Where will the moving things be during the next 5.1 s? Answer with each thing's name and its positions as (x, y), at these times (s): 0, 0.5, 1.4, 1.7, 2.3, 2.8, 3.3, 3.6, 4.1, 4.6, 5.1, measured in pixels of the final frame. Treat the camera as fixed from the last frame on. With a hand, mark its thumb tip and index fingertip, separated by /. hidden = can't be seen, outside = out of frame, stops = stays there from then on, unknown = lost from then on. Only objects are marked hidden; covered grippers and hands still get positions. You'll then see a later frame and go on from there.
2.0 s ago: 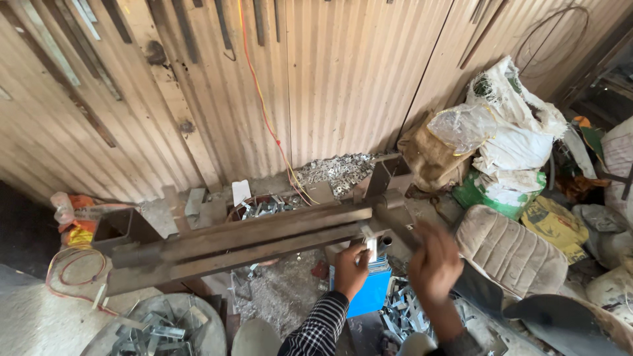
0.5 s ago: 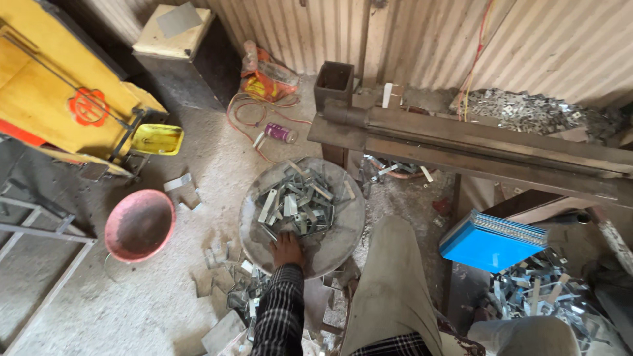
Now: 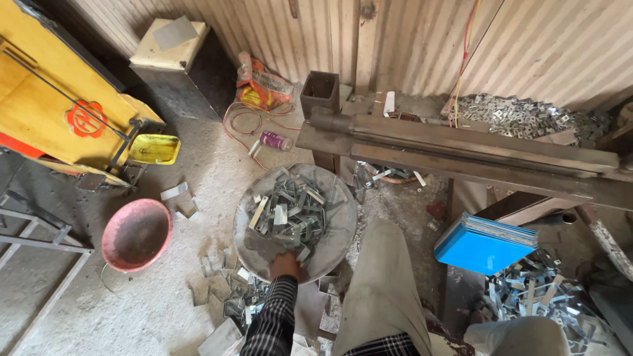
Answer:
galvanized metal strip: (303, 255) (433, 259) (579, 208) (579, 206) (589, 217) (582, 212) (576, 208) (575, 206) (569, 201) (603, 211) hidden
left hand: (300, 260)/(297, 253) (437, 264)/(444, 260) (564, 235)/(578, 237) (565, 227)/(582, 228) (567, 261)/(590, 254) outside (576, 241)/(580, 241) (576, 235)/(580, 237) (575, 222)/(573, 225) (614, 230)/(608, 227) (356, 292)/(356, 292)

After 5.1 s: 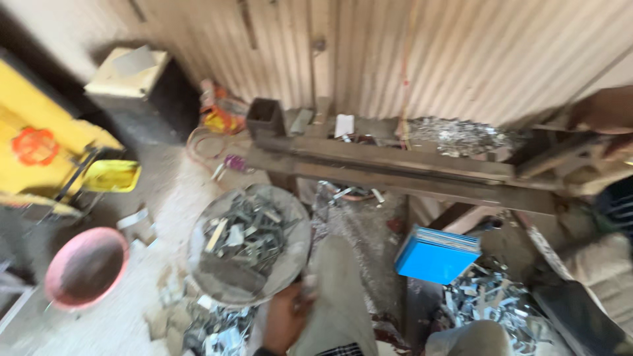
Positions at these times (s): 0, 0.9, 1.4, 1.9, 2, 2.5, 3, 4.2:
steel lever handle of the bending machine: (558, 154) (565, 153) (569, 153) (569, 161) (572, 162) (562, 167) (541, 222) (564, 170)
galvanized metal strip: hidden (292, 205) (356, 212) (498, 212) (494, 205) (494, 202) (499, 211) (488, 206)
left hand: (305, 298)/(305, 298) (304, 203)/(285, 201) (361, 240)/(368, 236) (495, 242)/(499, 241) (497, 234)/(500, 232) (496, 221)/(499, 221) (491, 251)/(499, 246) (485, 230)/(488, 229)

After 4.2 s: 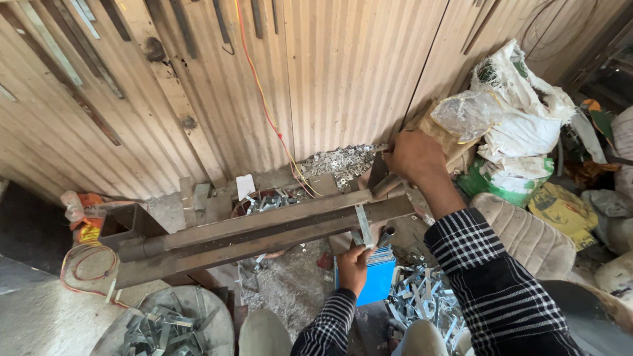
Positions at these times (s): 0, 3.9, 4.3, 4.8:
steel lever handle of the bending machine: (389, 183) (388, 161) (385, 164) (385, 166)
galvanized metal strip: hidden (269, 289) (369, 229) (370, 224)
left hand: (370, 249)/(372, 247) (279, 324)/(283, 318) (375, 257)/(375, 253) (376, 247)/(376, 244)
right hand: (387, 158)/(395, 153) (379, 128)/(387, 117) (369, 127)/(377, 121) (368, 128)/(375, 122)

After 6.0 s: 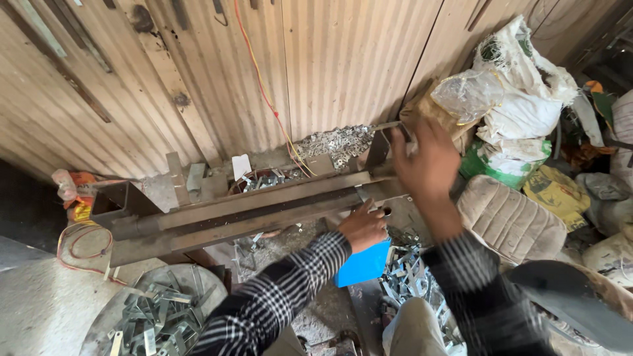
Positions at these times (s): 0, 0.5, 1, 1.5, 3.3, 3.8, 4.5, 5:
steel lever handle of the bending machine: (388, 171) (388, 159) (387, 158) (385, 157) hidden hidden (384, 151) (385, 154)
galvanized metal strip: (365, 199) (386, 224) (375, 226) (364, 205) hidden hidden hidden hidden
galvanized metal strip: hidden hidden hidden hidden hidden hidden (326, 255) (365, 206)
left hand: (375, 238)/(375, 238) (393, 234)/(395, 235) (384, 250)/(383, 252) (370, 223)/(370, 225) outside outside (334, 286)/(337, 283) (368, 232)/(375, 230)
right hand: (397, 129)/(412, 119) (370, 102)/(389, 103) stops

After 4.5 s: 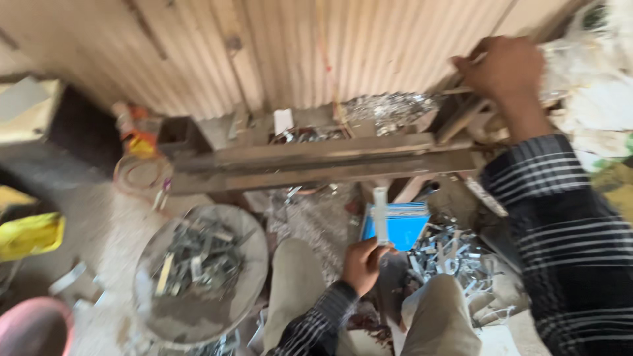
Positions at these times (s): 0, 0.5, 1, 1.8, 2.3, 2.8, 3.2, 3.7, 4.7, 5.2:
steel lever handle of the bending machine: (462, 119) (467, 120) (464, 120) (481, 182) (471, 128) (469, 125) (465, 140) (467, 186) hidden hidden
galvanized metal strip: (381, 216) (423, 176) (417, 176) (428, 180) (476, 212) (422, 176) (418, 174) (424, 183) hidden hidden
left hand: (384, 247)/(388, 245) (423, 202)/(430, 201) (412, 201)/(423, 196) (426, 212)/(441, 201) (469, 227)/(468, 215) (427, 198)/(426, 197) (425, 193)/(423, 195) (422, 195)/(418, 190) outside (210, 290)/(196, 288)
right hand: (456, 64)/(477, 61) (457, 62)/(478, 62) (452, 64)/(472, 63) (492, 181)/(518, 162) (472, 49)/(487, 60) (466, 64)/(482, 67) (472, 117)/(487, 121) (473, 206)/(488, 194) unknown

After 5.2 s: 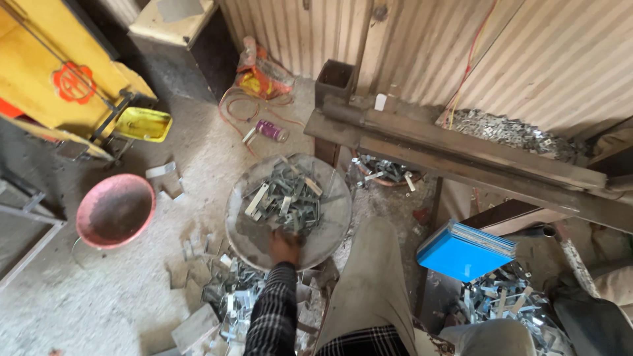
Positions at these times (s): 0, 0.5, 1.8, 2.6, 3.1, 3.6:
galvanized metal strip: hidden (344, 211) (580, 219) outside (576, 211) (577, 211)
left hand: (294, 231)/(282, 224) (359, 241)/(353, 237) (568, 236)/(565, 222) outside/(632, 266) (577, 242)/(575, 238) (570, 234)/(576, 235)

